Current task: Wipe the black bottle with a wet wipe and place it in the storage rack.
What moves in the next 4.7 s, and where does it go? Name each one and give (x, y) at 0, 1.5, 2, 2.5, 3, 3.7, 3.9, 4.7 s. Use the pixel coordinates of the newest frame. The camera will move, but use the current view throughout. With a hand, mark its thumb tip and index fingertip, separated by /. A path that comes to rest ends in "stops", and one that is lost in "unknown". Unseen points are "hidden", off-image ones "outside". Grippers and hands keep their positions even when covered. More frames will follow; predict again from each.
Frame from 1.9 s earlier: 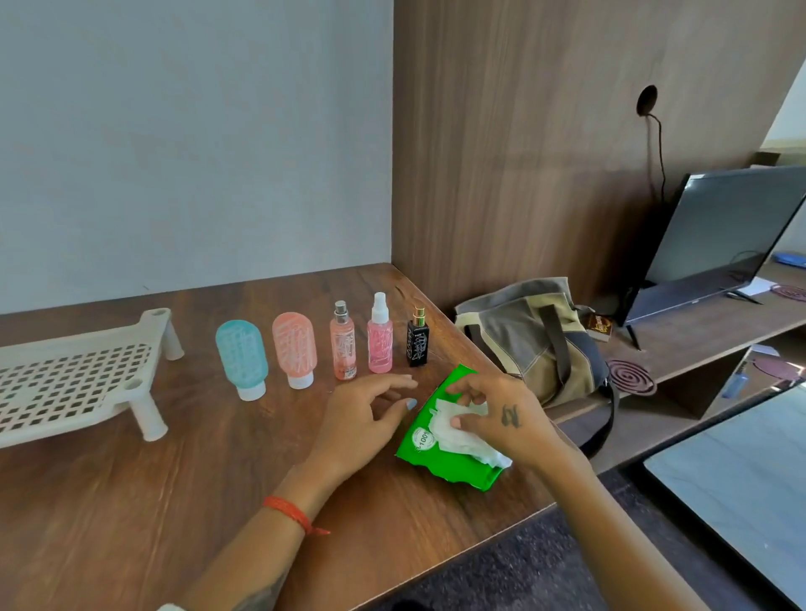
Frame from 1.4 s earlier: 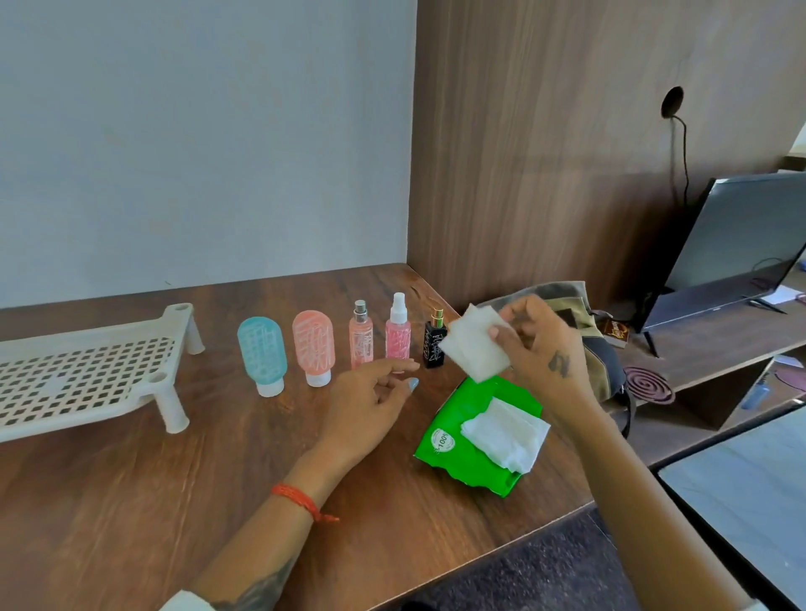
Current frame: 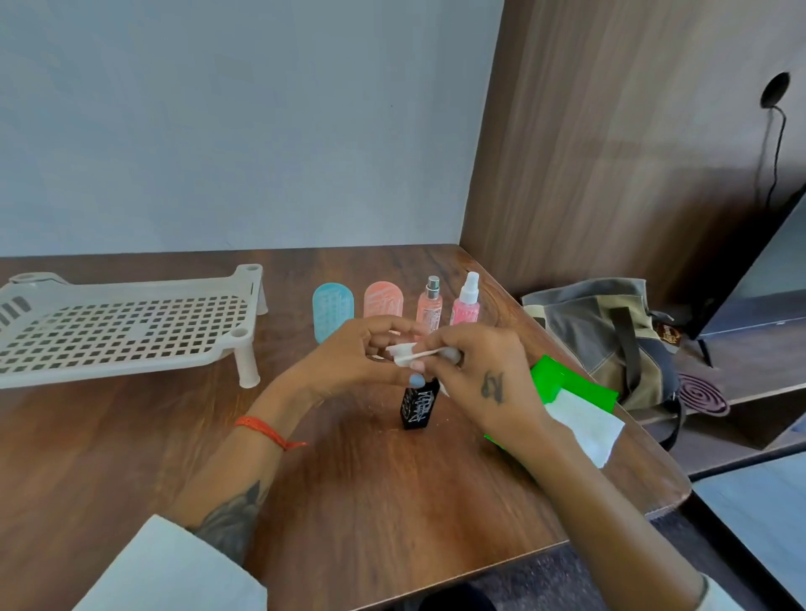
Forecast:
black perfume bottle with gold nozzle: (419, 398) (401, 387) stops
white wet wipe: (408, 355) (414, 363) (413, 364) (424, 364) (407, 372) (401, 381) (424, 368) (415, 383)
left hand: (423, 383)/(430, 335) (404, 351)/(414, 338) stops
right hand: (418, 356)/(412, 348) (428, 365)/(418, 356) (408, 373)/(415, 375) (440, 365)/(428, 354) (422, 387)/(408, 380) (425, 393)/(402, 385) (444, 382)/(427, 370) (434, 392)/(412, 384)

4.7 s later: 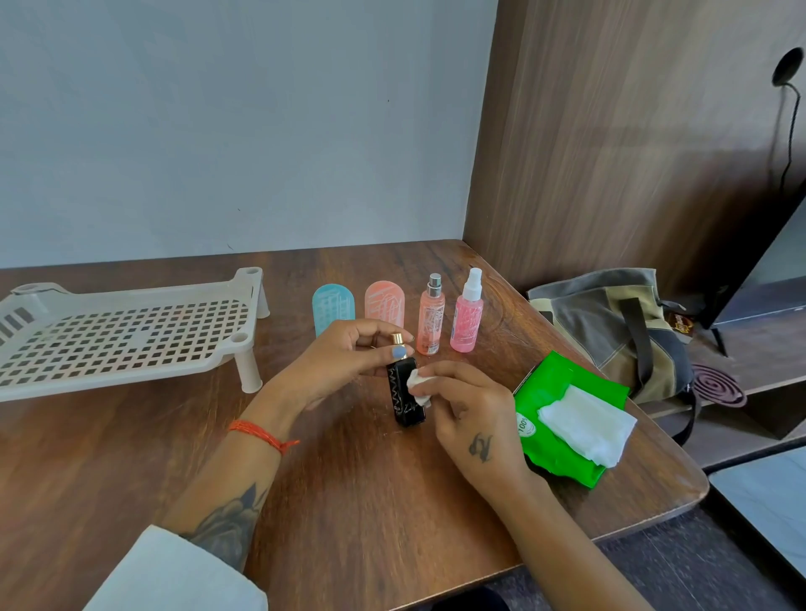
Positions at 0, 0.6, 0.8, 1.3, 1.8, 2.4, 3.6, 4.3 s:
white wet wipe: (418, 384) (417, 397) (416, 393) (405, 403) (399, 415) (416, 391) (409, 366) (391, 380)
right hand: (439, 392)/(415, 385) (422, 401)/(409, 385) (432, 399)/(413, 386) (423, 410)/(411, 407) (418, 419)/(405, 422) (429, 398)/(421, 390) (426, 375)/(412, 358) (417, 391)/(394, 374)

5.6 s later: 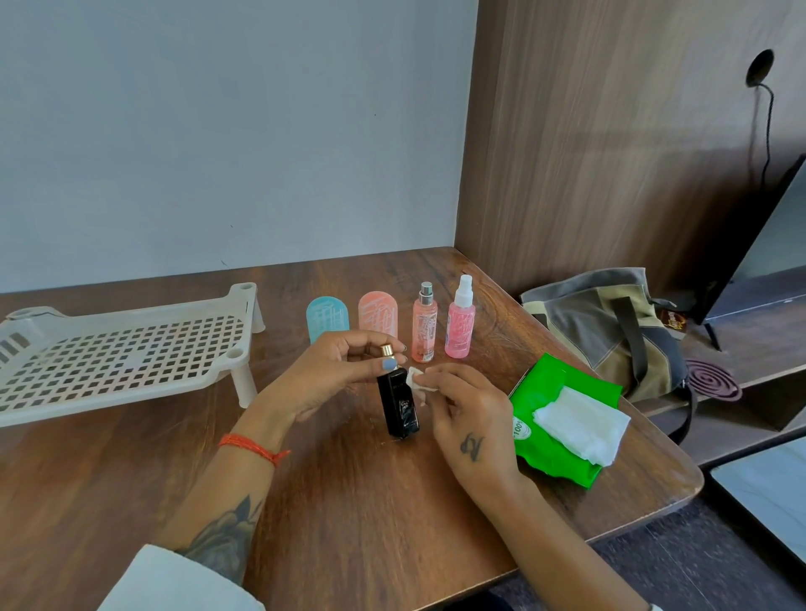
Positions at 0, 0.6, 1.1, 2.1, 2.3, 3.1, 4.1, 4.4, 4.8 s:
white wet wipe: (416, 380) (408, 386) (393, 399) (406, 400) (419, 387) (414, 402) (400, 377) (392, 426) (422, 407)
right hand: (431, 390)/(416, 376) (421, 396)/(405, 386) (417, 408)/(393, 394) (425, 414)/(406, 403) (436, 398)/(419, 390) (432, 415)/(415, 408) (419, 394)/(401, 373) (418, 434)/(392, 439) (439, 422)/(425, 431)

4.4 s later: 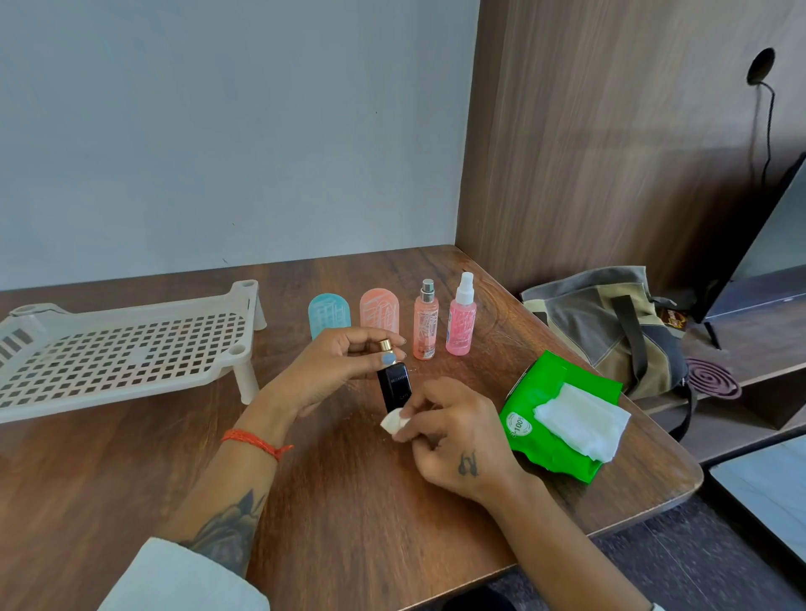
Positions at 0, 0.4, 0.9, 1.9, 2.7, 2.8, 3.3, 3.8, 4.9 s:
white wet wipe: (394, 422) (423, 403) (400, 426) (411, 437) (408, 368) (408, 368) (406, 368) (406, 364) (397, 378)
right hand: (419, 430)/(394, 435) (440, 418)/(427, 427) (418, 443)/(403, 445) (430, 432)/(412, 442) (426, 381)/(408, 358) (425, 381)/(407, 358) (425, 380)/(409, 356) (424, 379)/(407, 350) (424, 387)/(399, 368)

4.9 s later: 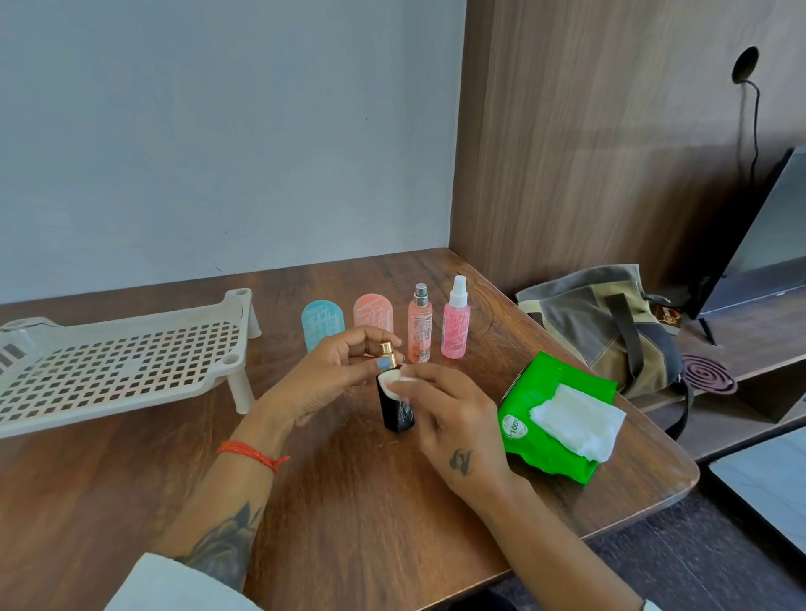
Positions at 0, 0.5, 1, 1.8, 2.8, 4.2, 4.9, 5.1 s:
white wet wipe: (392, 383) (415, 372) (417, 371) (398, 389) (395, 407) (401, 427) (398, 415) (407, 430)
right hand: (418, 391)/(393, 373) (425, 379)/(413, 361) (423, 381)/(416, 362) (417, 399)/(399, 382) (413, 416)/(401, 406) (423, 435)/(406, 437) (423, 428)/(397, 419) (421, 432)/(406, 430)

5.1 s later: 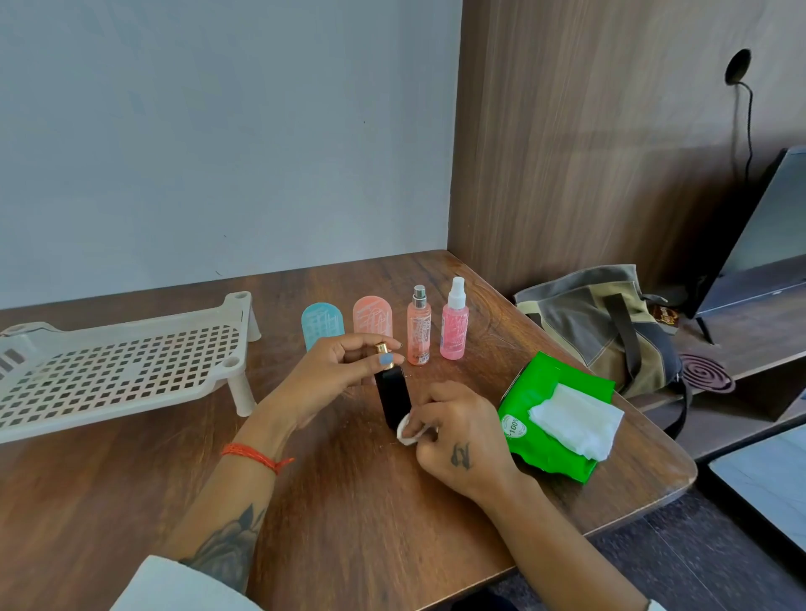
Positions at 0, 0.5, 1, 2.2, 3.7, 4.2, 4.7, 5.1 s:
white wet wipe: (407, 431) (395, 421) (404, 384) (409, 370) (416, 381) (416, 384) (412, 400) (402, 382)
right hand: (421, 432)/(406, 430) (423, 425)/(391, 424) (421, 402)/(403, 379) (424, 383)/(409, 361) (421, 387)/(411, 371) (422, 394)/(409, 378) (429, 414)/(409, 400) (411, 390)/(395, 381)

